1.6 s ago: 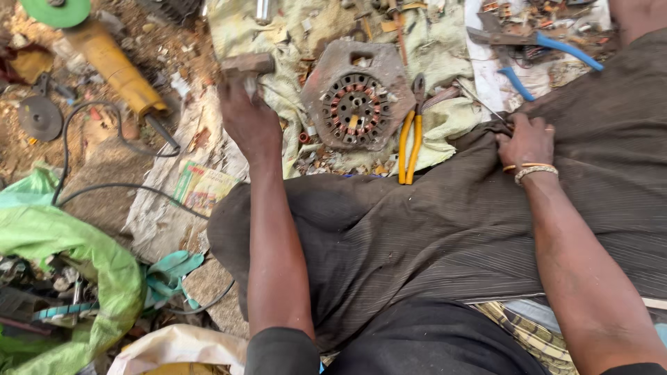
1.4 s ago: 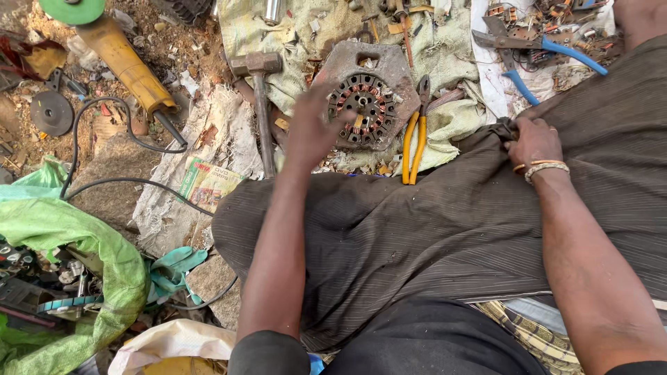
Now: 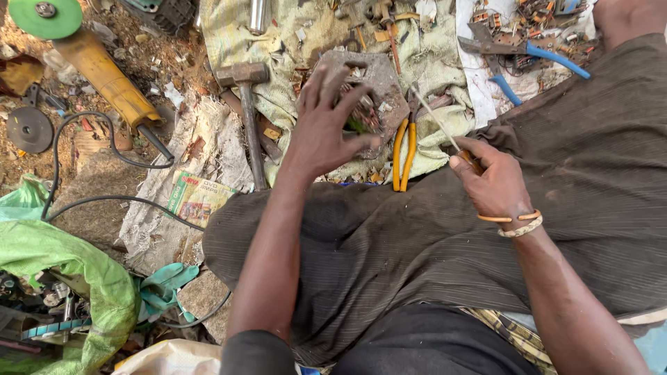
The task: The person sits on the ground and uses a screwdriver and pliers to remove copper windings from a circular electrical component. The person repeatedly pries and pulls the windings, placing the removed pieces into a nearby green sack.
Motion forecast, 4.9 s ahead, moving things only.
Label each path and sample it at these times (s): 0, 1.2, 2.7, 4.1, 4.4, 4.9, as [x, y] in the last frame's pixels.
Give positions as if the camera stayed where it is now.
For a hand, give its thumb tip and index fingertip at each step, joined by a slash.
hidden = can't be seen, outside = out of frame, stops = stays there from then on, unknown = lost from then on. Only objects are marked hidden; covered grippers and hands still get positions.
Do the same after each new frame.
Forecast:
circular green motor stator with copper windings: [357, 112] [372, 123] [360, 121] [365, 121] [360, 119] [358, 119]
screwdriver with amber handle: [448, 138] [434, 123] [457, 133] [403, 74] [424, 148] [435, 140]
left hand: [372, 142]/[354, 87] [353, 136]/[356, 95] [380, 133]/[339, 109] [362, 127]/[351, 116] [356, 122]/[344, 106] [344, 117]/[330, 95]
right hand: [452, 162]/[457, 141] [456, 125]/[460, 123] [472, 146]/[483, 138] [414, 51]/[412, 46] [437, 166]/[432, 147] [452, 153]/[449, 145]

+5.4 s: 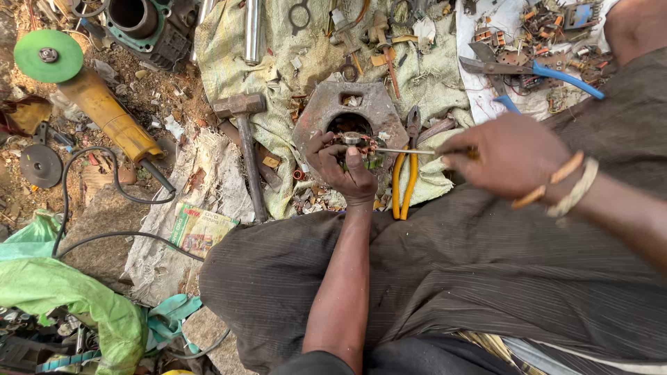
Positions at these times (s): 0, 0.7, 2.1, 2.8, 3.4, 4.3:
screwdriver with amber handle: [427, 152] [429, 184] [463, 163] [436, 151] [466, 106] [425, 162]
left hand: [347, 151]/[344, 150] [338, 141]/[337, 139] [334, 138]/[335, 135] [351, 144]/[336, 136] [341, 129]/[335, 123] [347, 141]/[335, 126]
right hand: [447, 160]/[450, 148] [443, 204]/[444, 185] [478, 176]/[484, 163] [447, 155]/[450, 146] [485, 115]/[495, 106] [445, 170]/[446, 164]

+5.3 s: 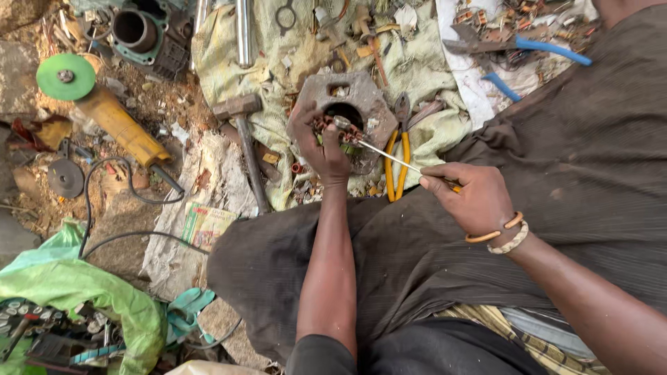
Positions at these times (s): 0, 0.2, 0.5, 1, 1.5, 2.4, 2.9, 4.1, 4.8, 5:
screwdriver with amber handle: [411, 167] [408, 170] [390, 98] [448, 142] [423, 156] [411, 74] [424, 148] [400, 85] [446, 163] [444, 160]
left hand: [327, 122]/[324, 114] [329, 122]/[328, 122] [329, 126]/[331, 124] [312, 121]/[313, 113] [318, 129]/[321, 118] [322, 125]/[330, 120] [329, 127]/[315, 113] [335, 133]/[329, 124] [368, 123]/[339, 120] [340, 125]/[328, 125]
right hand: [425, 185]/[428, 174] [417, 179]/[420, 166] [408, 70]/[410, 60] [470, 157]/[473, 139] [444, 169]/[447, 162] [426, 69]/[433, 54] [442, 161]/[444, 154] [404, 72]/[404, 60] [464, 182]/[468, 167] [460, 179]/[463, 165]

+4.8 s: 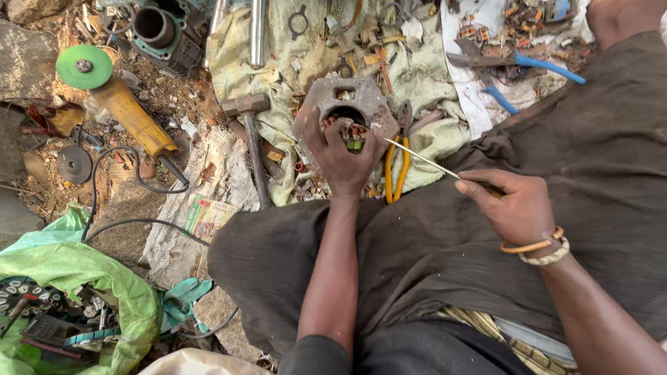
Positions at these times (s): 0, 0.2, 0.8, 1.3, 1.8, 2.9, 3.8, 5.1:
screwdriver with amber handle: [443, 169] [441, 165] [405, 182] [415, 117] [433, 133] [395, 93] [411, 172] [420, 168]
left hand: [371, 127]/[343, 123] [344, 128]/[332, 127] [332, 137]/[320, 124] [351, 131]/[336, 131] [334, 130]/[330, 119] [342, 129]/[330, 119] [331, 123]/[319, 105] [353, 121]/[327, 102]
right hand: [460, 188]/[464, 174] [456, 185]/[459, 171] [419, 196]/[426, 187] [433, 116]/[436, 108] [460, 145]/[463, 138] [404, 83]/[402, 72] [425, 189]/[429, 178] [431, 185]/[437, 176]

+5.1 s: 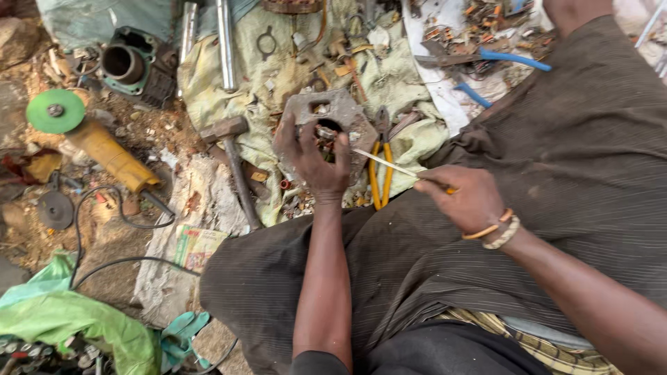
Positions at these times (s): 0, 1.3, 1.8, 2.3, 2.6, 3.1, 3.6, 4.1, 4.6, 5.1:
circular green motor stator with copper windings: [325, 143] [329, 148] [328, 146] [322, 142] [323, 134] [330, 139] [339, 144] [323, 140] [328, 154] [327, 151]
screwdriver with amber handle: [404, 171] [368, 107] [385, 155] [463, 128] [475, 124] stops
yellow-handled pliers: [381, 155] [381, 155] [381, 155] [381, 155] [381, 155] [381, 155] [381, 155] [400, 154] [391, 185] [378, 174]
left hand: [332, 134]/[303, 118] [319, 140]/[315, 132] [321, 142]/[312, 130] [317, 138]/[306, 120] [338, 139]/[327, 131] [339, 141]/[325, 135] [349, 124]/[341, 124] [273, 112]/[276, 124] [296, 137]/[298, 141] [301, 140]/[296, 134]
right hand: [417, 187]/[422, 177] [380, 93]/[373, 80] [390, 170]/[387, 154] [464, 137]/[472, 118] [436, 161]/[439, 144] [429, 162]/[436, 150] [424, 156]/[433, 150] [402, 164]/[399, 154] [402, 190]/[391, 175] [417, 184]/[389, 150]

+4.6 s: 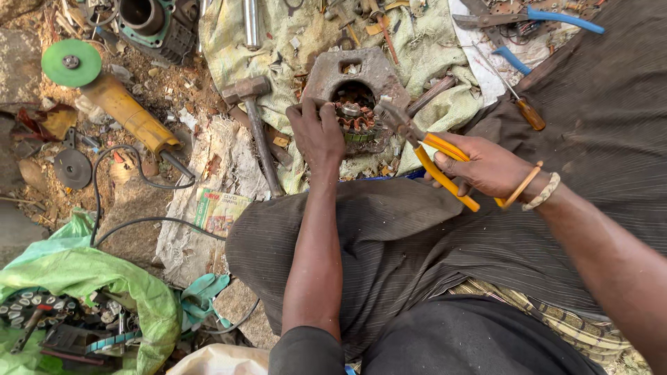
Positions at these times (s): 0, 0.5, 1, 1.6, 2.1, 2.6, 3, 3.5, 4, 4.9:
circular green motor stator with copper windings: [353, 120] [352, 117] [351, 114] [348, 117] [347, 118] [352, 118] [349, 118] [350, 119] [346, 117] [358, 85]
yellow-handled pliers: [427, 149] [414, 137] [413, 142] [414, 131] [387, 185] [407, 151] [406, 145] [411, 170] [440, 176] [439, 178]
small piece of copper winding: hidden hidden hidden hidden hidden hidden hidden [370, 130] [402, 108] hidden
left hand: [322, 100]/[323, 105] [326, 103]/[320, 98] [334, 103]/[312, 91] [326, 107]/[308, 92] [314, 109]/[326, 136] [334, 101]/[322, 114] [333, 107]/[303, 109] [331, 107]/[305, 107] [305, 100]/[299, 114] outside
right hand: [434, 156]/[420, 143] [449, 152]/[421, 115] [424, 156]/[421, 138] [409, 140]/[401, 151] [389, 199]/[382, 189] [413, 167]/[412, 143] [421, 161]/[415, 135] [407, 167]/[398, 171] [442, 175]/[425, 170] [449, 169]/[426, 158]

